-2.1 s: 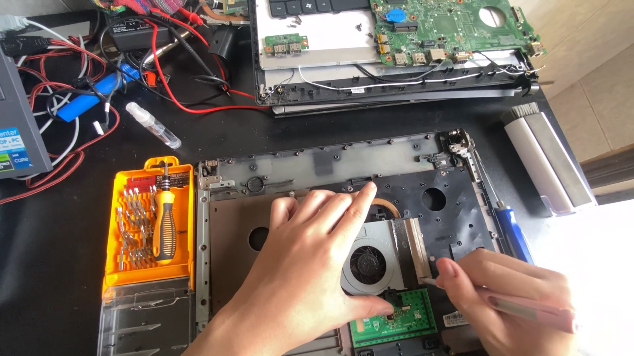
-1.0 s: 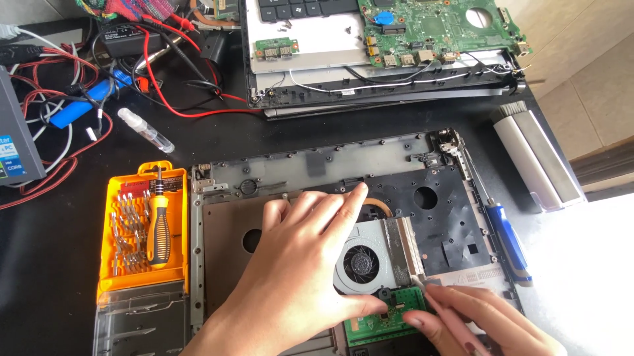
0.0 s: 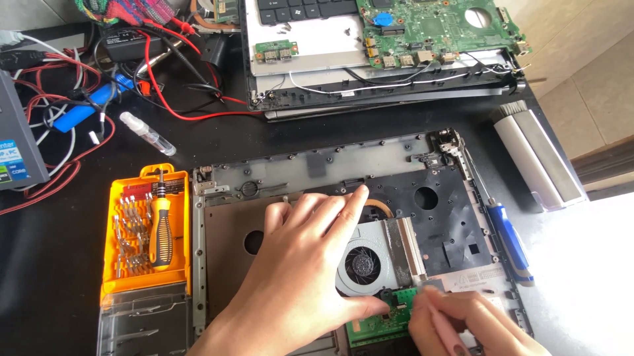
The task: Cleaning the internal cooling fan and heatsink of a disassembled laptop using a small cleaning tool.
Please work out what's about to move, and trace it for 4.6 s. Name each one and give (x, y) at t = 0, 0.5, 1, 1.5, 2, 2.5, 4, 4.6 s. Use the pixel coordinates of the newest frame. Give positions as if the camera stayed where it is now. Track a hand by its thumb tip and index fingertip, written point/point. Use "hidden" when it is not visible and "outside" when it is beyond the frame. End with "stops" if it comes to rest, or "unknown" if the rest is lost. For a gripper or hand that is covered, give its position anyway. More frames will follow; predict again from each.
pink pen-shaped cleaning tool: (443, 324) (446, 324) (446, 322) (446, 322) (447, 323) (541, 260) (488, 225) (475, 212)
right hand: (420, 296)/(422, 311) (420, 298)/(420, 314) (427, 299)/(428, 310) (425, 299)/(429, 311) (419, 305)/(427, 323) (458, 255)/(450, 253) (433, 244)/(425, 246) (417, 233)/(414, 237)

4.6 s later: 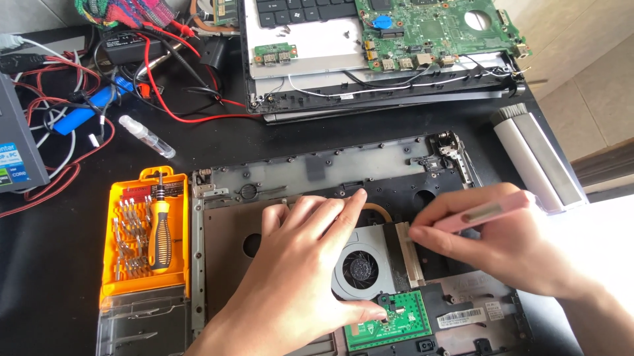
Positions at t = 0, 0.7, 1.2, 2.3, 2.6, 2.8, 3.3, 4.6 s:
pink pen-shaped cleaning tool: (472, 217) (477, 215) (470, 218) (457, 226) (459, 237) (463, 254) (464, 256) (465, 236)
right hand: (414, 237)/(411, 242) (420, 243)/(414, 237) (427, 201)/(418, 229) (414, 219)/(407, 242) (414, 234)/(414, 262) (414, 251)/(418, 277) (417, 258)/(419, 284) (421, 225)/(427, 255)

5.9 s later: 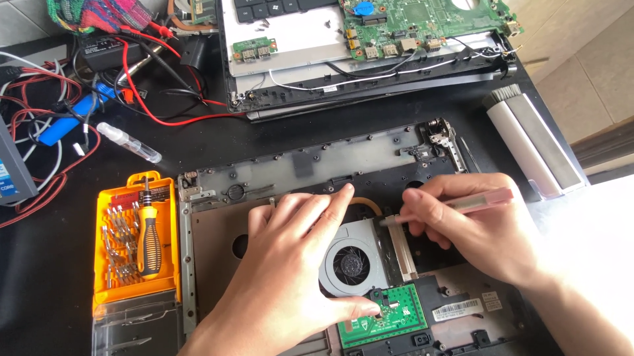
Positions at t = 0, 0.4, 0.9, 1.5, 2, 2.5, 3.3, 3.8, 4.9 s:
pink pen-shaped cleaning tool: (450, 208) (448, 215) (448, 222) (449, 234) (453, 229) (454, 230) (449, 232) (449, 232) (451, 246)
right hand: (406, 197)/(406, 228) (404, 204)/(408, 235) (401, 208)/(399, 236) (401, 232)/(402, 257) (407, 225)/(420, 256) (409, 230)/(416, 258) (404, 235)/(410, 261) (403, 237)/(406, 262) (403, 243)/(411, 268)

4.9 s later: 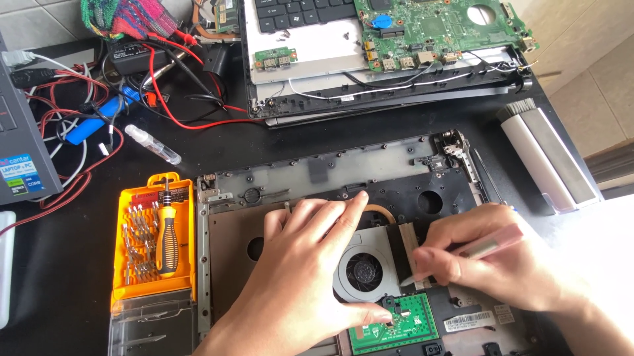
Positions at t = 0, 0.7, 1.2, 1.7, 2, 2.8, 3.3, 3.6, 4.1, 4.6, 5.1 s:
pink pen-shaped cleaning tool: (464, 255) (464, 230) (462, 244) (464, 235) (463, 235) (475, 222) (450, 224) (450, 230) (446, 234) (449, 248) (448, 254)
left hand: (388, 324)/(363, 197) (385, 324)/(362, 198) (389, 326)/(361, 197) (389, 327)/(363, 197) (388, 325)/(362, 197) (387, 332)/(363, 195) (361, 330)/(354, 202) (361, 334)/(350, 201) (358, 323)/(350, 202) stops
right hand: (416, 251)/(422, 276) (418, 228)/(428, 264) (417, 237)/(423, 268) (419, 226)/(424, 260) (420, 228)/(423, 258) (436, 206)/(430, 245) (408, 205)/(399, 237) (409, 212)/(403, 246) (406, 216)/(400, 246) (400, 239)/(410, 279) (400, 249)/(415, 285)

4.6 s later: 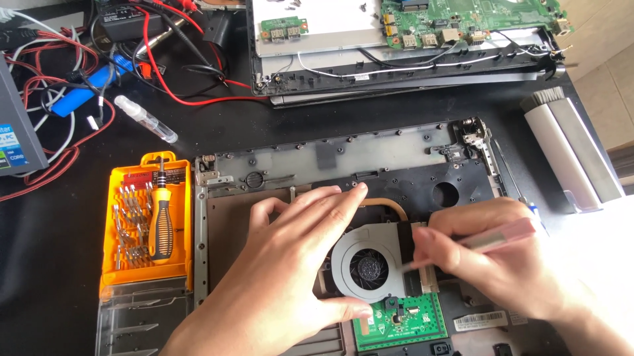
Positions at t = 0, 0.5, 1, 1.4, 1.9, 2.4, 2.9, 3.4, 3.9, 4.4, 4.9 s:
pink pen-shaped cleaning tool: (470, 245) (469, 252) (471, 256) (468, 271) (469, 270) (470, 261) (470, 237) (465, 227) (463, 230) (459, 228) (457, 220)
right hand: (417, 234)/(422, 276) (416, 245)/(428, 284) (412, 250)/(442, 291) (411, 260)/(423, 290) (415, 257)/(433, 297) (419, 248)/(430, 284) (424, 220)/(414, 251) (425, 203)/(413, 226) (422, 206)/(409, 234) (411, 207)/(404, 233) (413, 203)/(403, 226)

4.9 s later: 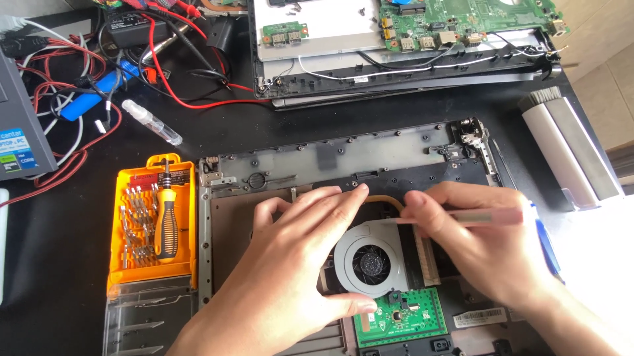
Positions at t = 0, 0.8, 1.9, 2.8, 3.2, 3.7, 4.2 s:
pink pen-shaped cleaning tool: (456, 217) (528, 184) (458, 242) (462, 241) (471, 253) (471, 245) (475, 253)
laptop cooling fan with copper heatsink: (374, 256) (381, 249) (391, 300) (393, 292) stops
left hand: (369, 313)/(365, 190) (370, 321)/(370, 190) outside/(356, 232) (378, 345)/(360, 253) (392, 343)/(355, 251) stops
right hand: (412, 200)/(403, 223) (495, 147)/(464, 182) (405, 238)/(405, 257) (410, 243)/(412, 268) (414, 256)/(423, 286) (418, 253)/(419, 280) (417, 261)/(430, 291)

